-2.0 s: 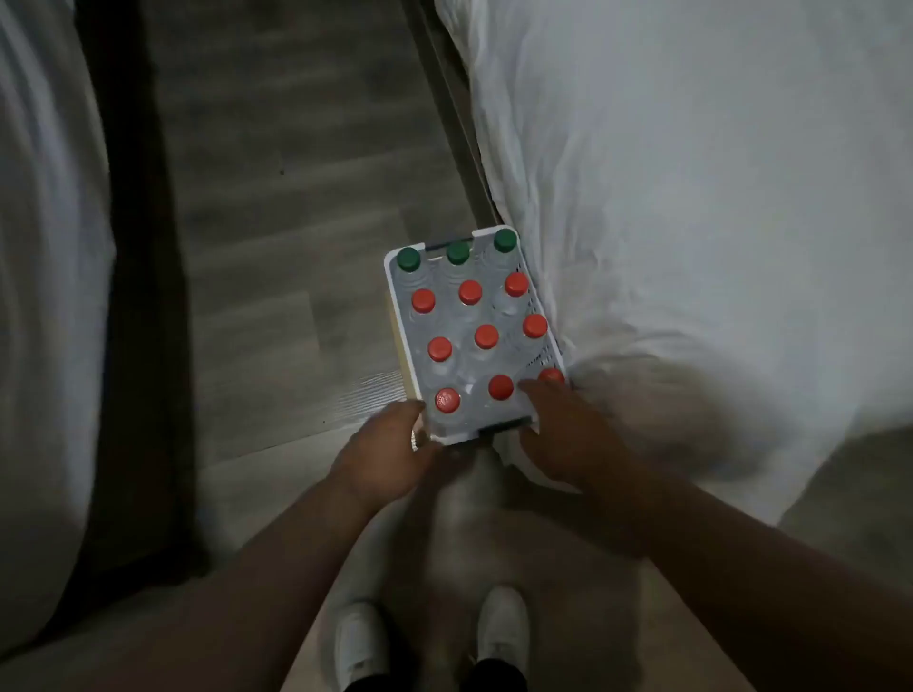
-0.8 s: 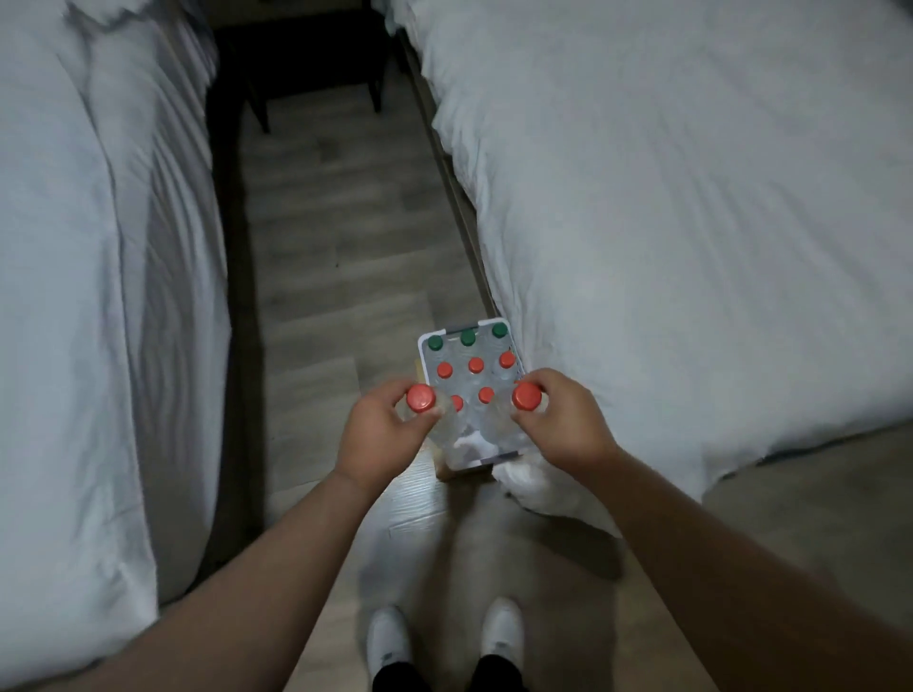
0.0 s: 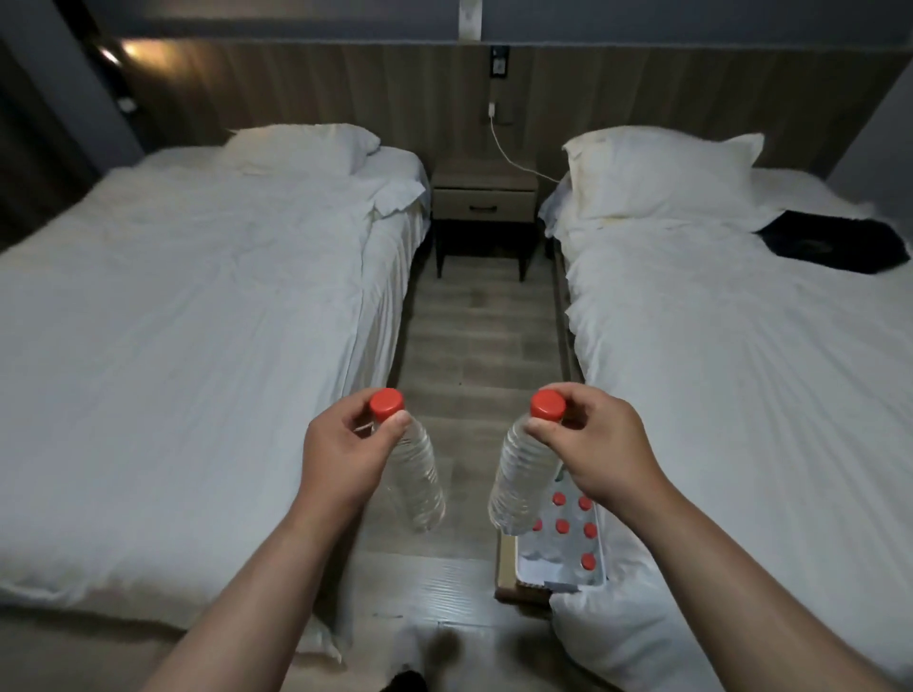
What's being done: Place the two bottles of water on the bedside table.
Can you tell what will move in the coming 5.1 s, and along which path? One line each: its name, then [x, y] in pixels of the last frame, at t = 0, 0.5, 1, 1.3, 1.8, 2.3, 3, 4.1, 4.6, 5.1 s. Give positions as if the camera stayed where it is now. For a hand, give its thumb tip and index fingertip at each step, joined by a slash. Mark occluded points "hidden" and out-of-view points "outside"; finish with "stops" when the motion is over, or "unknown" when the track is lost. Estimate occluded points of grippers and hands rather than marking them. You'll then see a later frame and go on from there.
clear water bottle with red cap: [411, 465] [337, 352] [361, 297] [386, 243] [412, 196] [405, 157] [419, 134] [446, 121] [452, 134] [455, 149]
clear water bottle with red cap: [524, 467] [431, 351] [435, 290] [462, 238] [475, 183] [453, 134] [458, 114] [476, 104] [476, 120] [479, 131]
left hand: [403, 417]/[400, 398] [338, 313]/[335, 300] [361, 260]/[357, 244] [387, 209]/[385, 195] [410, 159]/[411, 144] [406, 120]/[405, 113] [420, 102]/[420, 96] [449, 89]/[448, 91] [458, 101]/[453, 109] [458, 117]/[454, 122]
right hand: [524, 421]/[531, 400] [433, 317]/[441, 301] [433, 260]/[438, 249] [458, 214]/[464, 203] [473, 159]/[474, 152] [453, 117]/[453, 104] [456, 97]/[458, 90] [473, 93]/[477, 87] [476, 106]/[476, 103] [478, 116]/[481, 118]

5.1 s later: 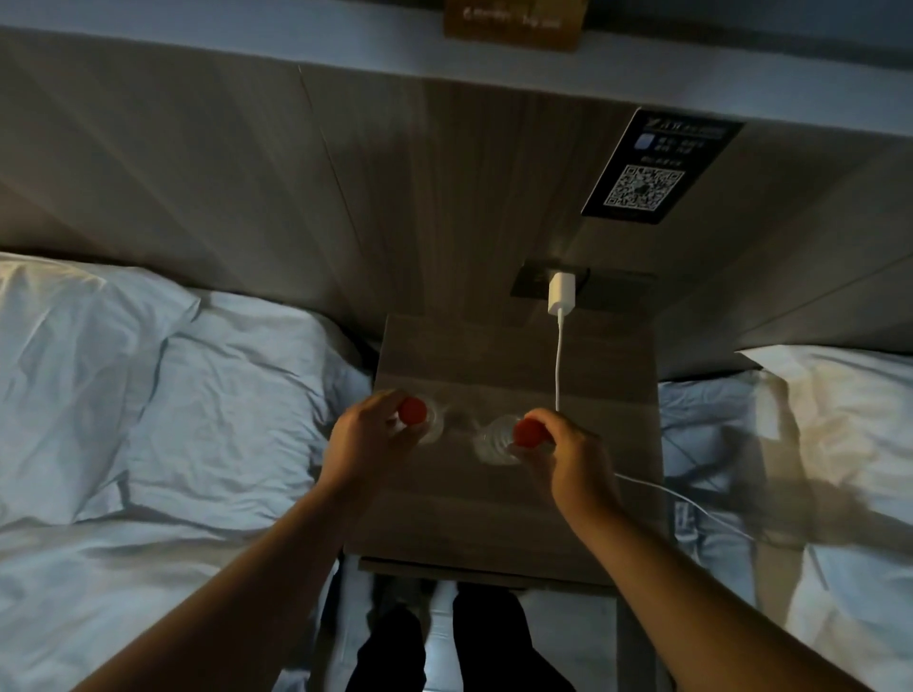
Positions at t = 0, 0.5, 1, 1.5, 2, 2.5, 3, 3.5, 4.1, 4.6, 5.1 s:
clear water bottle with red cap: [421, 419] [424, 404] [417, 338] [420, 329] [423, 326] [423, 326] [423, 326] [423, 326] hidden hidden hidden
clear water bottle with red cap: [506, 438] [502, 428] [477, 372] [473, 371] [473, 371] [473, 371] [473, 371] [473, 371] hidden hidden hidden
left hand: [429, 422]/[413, 410] [442, 416]/[430, 388] [434, 346]/[421, 314] [429, 336]/[411, 302] [328, 470]/[332, 468] outside/[298, 657] outside unknown
right hand: [512, 441]/[520, 421] [485, 437]/[507, 399] [453, 374]/[468, 347] [468, 345]/[482, 321] [525, 501]/[521, 482] outside outside unknown

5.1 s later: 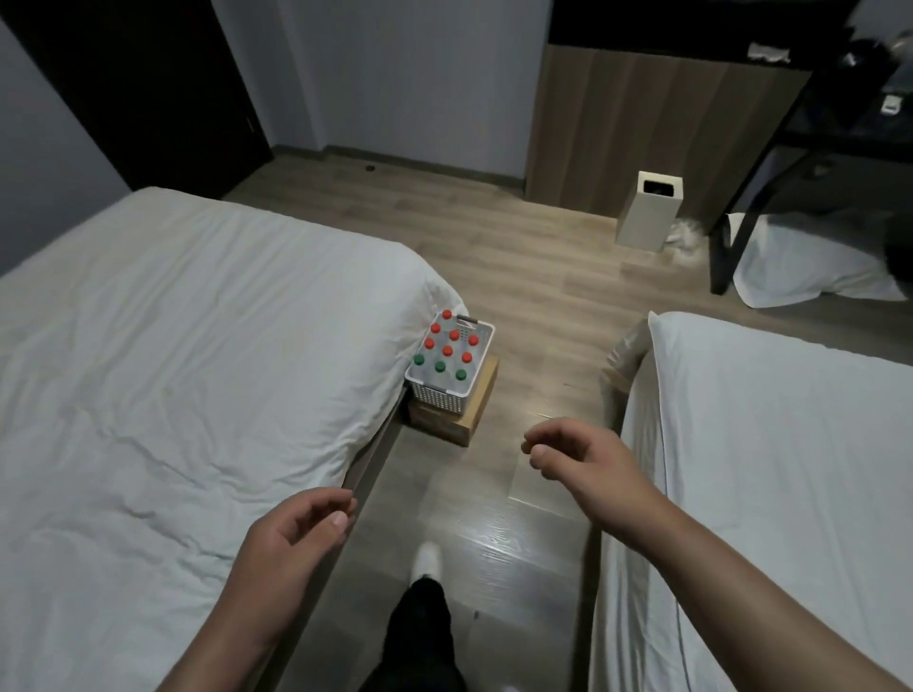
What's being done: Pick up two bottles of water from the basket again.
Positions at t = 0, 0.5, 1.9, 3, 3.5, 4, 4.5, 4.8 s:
left hand: [351, 514]/[356, 499] [436, 288]/[444, 281] [523, 142]/[524, 143] [484, 148]/[484, 142] [537, 204]/[537, 201] [523, 276]/[524, 286] [480, 315]/[473, 327] [480, 335]/[471, 342]
right hand: [532, 450]/[521, 439] [573, 298]/[566, 291] [611, 139]/[607, 135] [508, 121]/[505, 121] [517, 168]/[517, 165] [499, 256]/[493, 262] [460, 302]/[447, 308] [454, 314]/[443, 315]

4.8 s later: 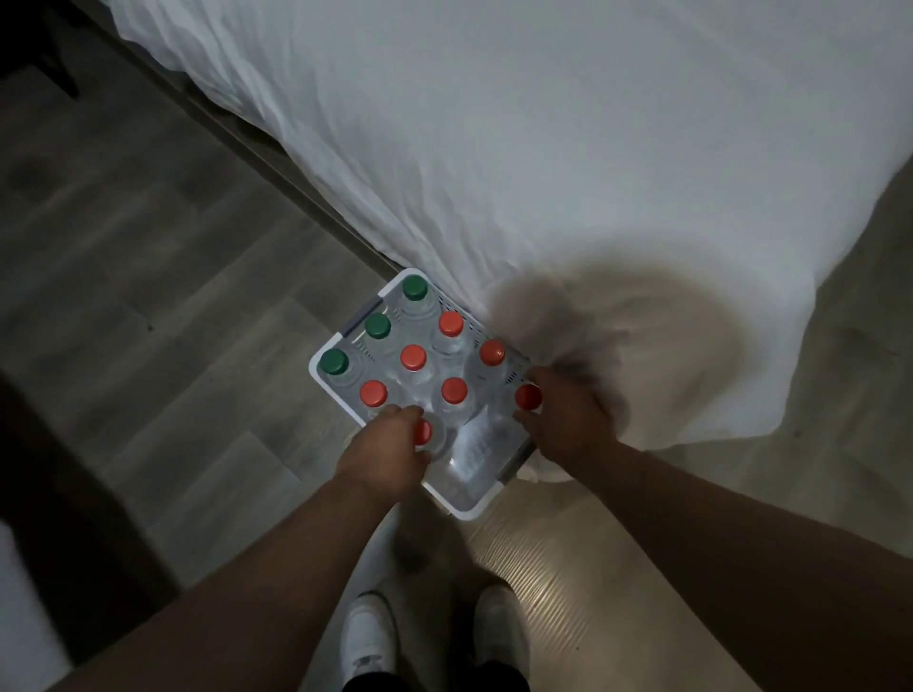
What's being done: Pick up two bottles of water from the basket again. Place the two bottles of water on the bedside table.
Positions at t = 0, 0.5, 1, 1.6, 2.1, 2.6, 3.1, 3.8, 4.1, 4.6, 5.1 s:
left hand: [431, 457]/[427, 427] [425, 457]/[414, 450] unknown
right hand: [518, 412]/[528, 385] [518, 425]/[525, 414] unknown

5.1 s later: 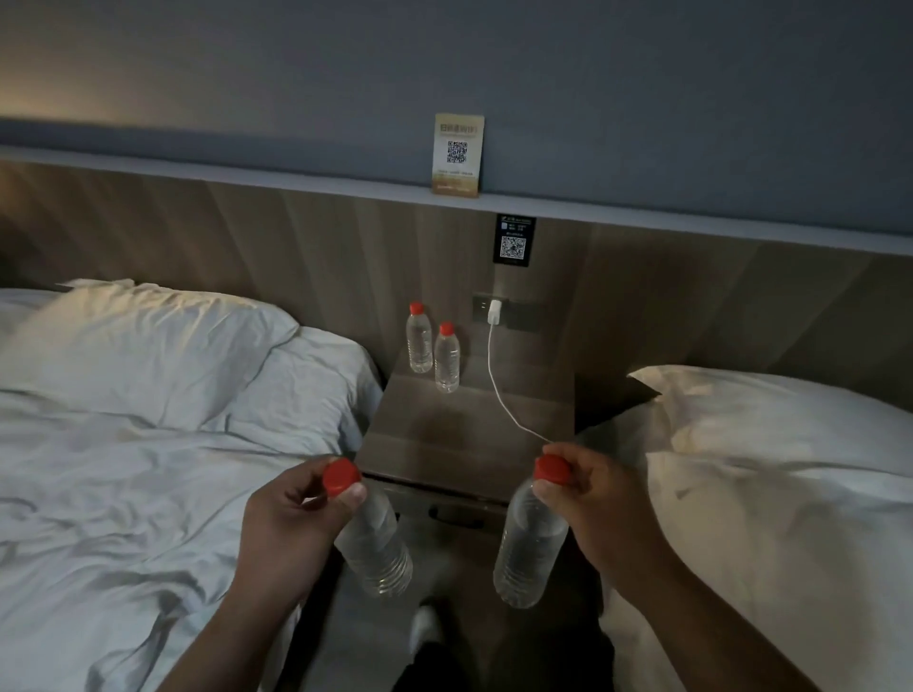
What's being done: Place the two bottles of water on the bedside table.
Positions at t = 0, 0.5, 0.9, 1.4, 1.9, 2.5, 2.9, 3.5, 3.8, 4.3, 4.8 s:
clear water bottle with red cap: [369, 532] [381, 402] [400, 394] [415, 380] [416, 368] [411, 350] [404, 352] [404, 352] [404, 352] hidden hidden
clear water bottle with red cap: [532, 537] [470, 415] [471, 385] [466, 388] [466, 384] [468, 374] [455, 363] [455, 363] [455, 363] hidden hidden
left hand: [368, 491]/[363, 470] [390, 389]/[381, 378] [404, 386]/[393, 381] [422, 381]/[410, 374] [426, 369]/[415, 358] [418, 348]/[405, 340] [386, 346]/[375, 346] [274, 377]/[275, 378] [229, 420]/[225, 420] [170, 641]/[154, 647] outside
right hand: [534, 482]/[540, 451] [472, 393]/[481, 371] [470, 373]/[477, 360] [463, 384]/[465, 370] [471, 377]/[467, 363] [466, 365]/[468, 351] [461, 334]/[463, 326] [388, 332]/[379, 323] [349, 344]/[341, 338] [259, 439]/[246, 439] outside

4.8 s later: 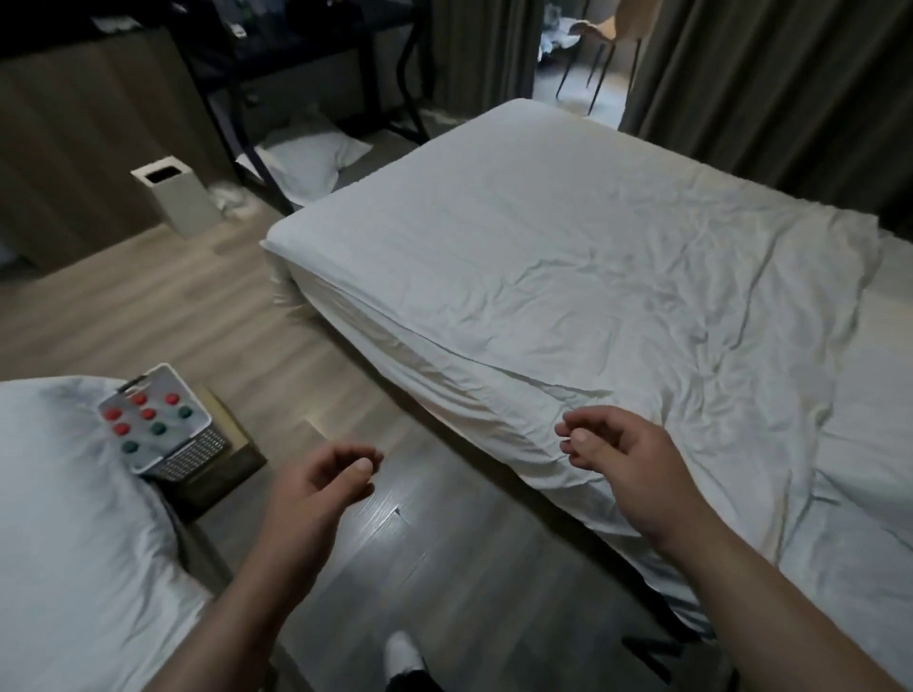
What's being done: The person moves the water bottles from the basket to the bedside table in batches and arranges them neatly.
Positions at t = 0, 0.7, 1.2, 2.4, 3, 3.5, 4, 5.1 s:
left hand: [367, 469]/[381, 457] [232, 417]/[250, 408] [240, 385]/[241, 377] [69, 277]/[82, 280] [70, 169]/[76, 187] [21, 161]/[28, 166] outside [149, 329]/[145, 333]
right hand: [572, 435]/[564, 422] [411, 383]/[397, 375] [398, 317]/[384, 311] [232, 245]/[222, 240] [185, 148]/[176, 147] [96, 127]/[86, 125] [34, 151]/[20, 149] [104, 320]/[105, 334]

